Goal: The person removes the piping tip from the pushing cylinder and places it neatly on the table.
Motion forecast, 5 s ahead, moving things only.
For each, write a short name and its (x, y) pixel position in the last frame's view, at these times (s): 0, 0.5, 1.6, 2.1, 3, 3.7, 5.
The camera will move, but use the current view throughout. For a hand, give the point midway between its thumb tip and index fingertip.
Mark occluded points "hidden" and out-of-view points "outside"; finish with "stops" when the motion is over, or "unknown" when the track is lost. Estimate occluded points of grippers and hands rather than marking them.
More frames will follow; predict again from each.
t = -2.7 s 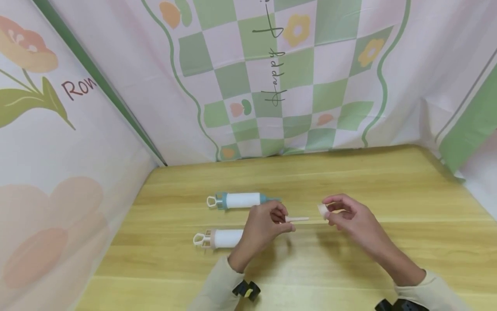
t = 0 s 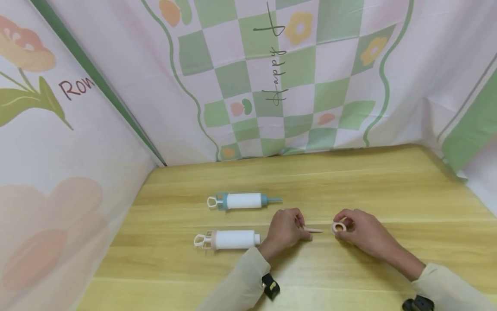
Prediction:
left hand: (318, 233) (318, 232) (299, 211) (262, 199) (232, 196) (228, 197) (236, 202)
right hand: (344, 227) (346, 224) (337, 206) (324, 202) (311, 196) (302, 200) (280, 198)

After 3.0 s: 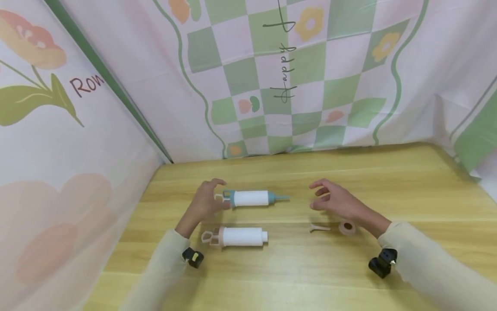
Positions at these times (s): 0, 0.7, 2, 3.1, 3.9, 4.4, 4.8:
blue and white piping cylinder: (248, 198) (248, 198) (249, 198) (250, 199) (254, 195) (260, 194) (267, 191)
blue piping tip with coupler ring: (275, 198) (275, 198) (274, 199) (275, 199) (281, 194) (288, 192) (296, 191)
left hand: (239, 194) (236, 195) (243, 200) (245, 202) (248, 197) (253, 195) (259, 194)
right hand: (319, 195) (310, 198) (287, 196) (284, 198) (288, 193) (297, 189) (305, 187)

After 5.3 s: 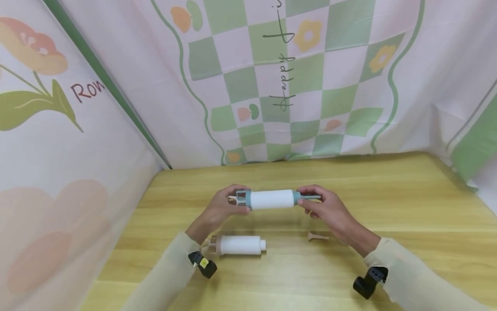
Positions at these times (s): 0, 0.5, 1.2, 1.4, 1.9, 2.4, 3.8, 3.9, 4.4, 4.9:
blue and white piping cylinder: (269, 200) (275, 199) (278, 202) (279, 203) (280, 204) (282, 205) stops
blue piping tip with coupler ring: (300, 198) (307, 198) (311, 199) (312, 201) (312, 202) (314, 203) (314, 205) stops
left hand: (260, 201) (264, 202) (268, 203) (268, 203) (269, 203) (272, 204) (271, 205) stops
right hand: (308, 196) (315, 195) (321, 197) (321, 198) (323, 195) (324, 200) stops

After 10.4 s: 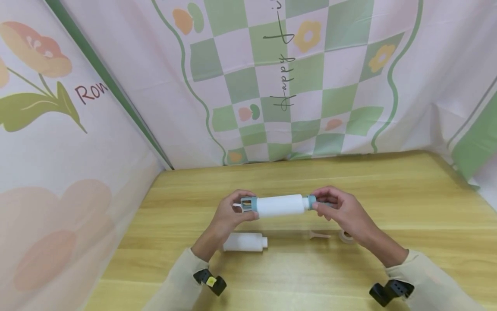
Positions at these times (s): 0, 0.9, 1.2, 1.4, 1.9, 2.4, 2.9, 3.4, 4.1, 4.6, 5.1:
blue and white piping cylinder: (276, 205) (264, 195) (259, 192) (256, 192) (252, 190) (252, 191) (254, 197) (252, 199) (254, 198) (250, 201) (250, 201)
left hand: (266, 207) (255, 197) (251, 195) (248, 194) (246, 193) (246, 193) (248, 199) (246, 203) (248, 203) (244, 195) (239, 187)

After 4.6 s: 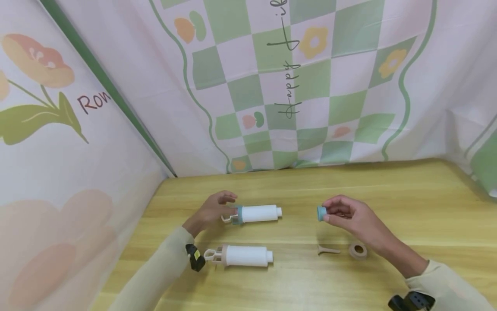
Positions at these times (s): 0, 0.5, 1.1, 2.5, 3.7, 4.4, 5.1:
blue piping tip with coupler ring: (322, 213) (323, 214) (323, 214) (317, 217) (309, 219) stops
left hand: (247, 204) (242, 195) (253, 196) (312, 214) (318, 220) stops

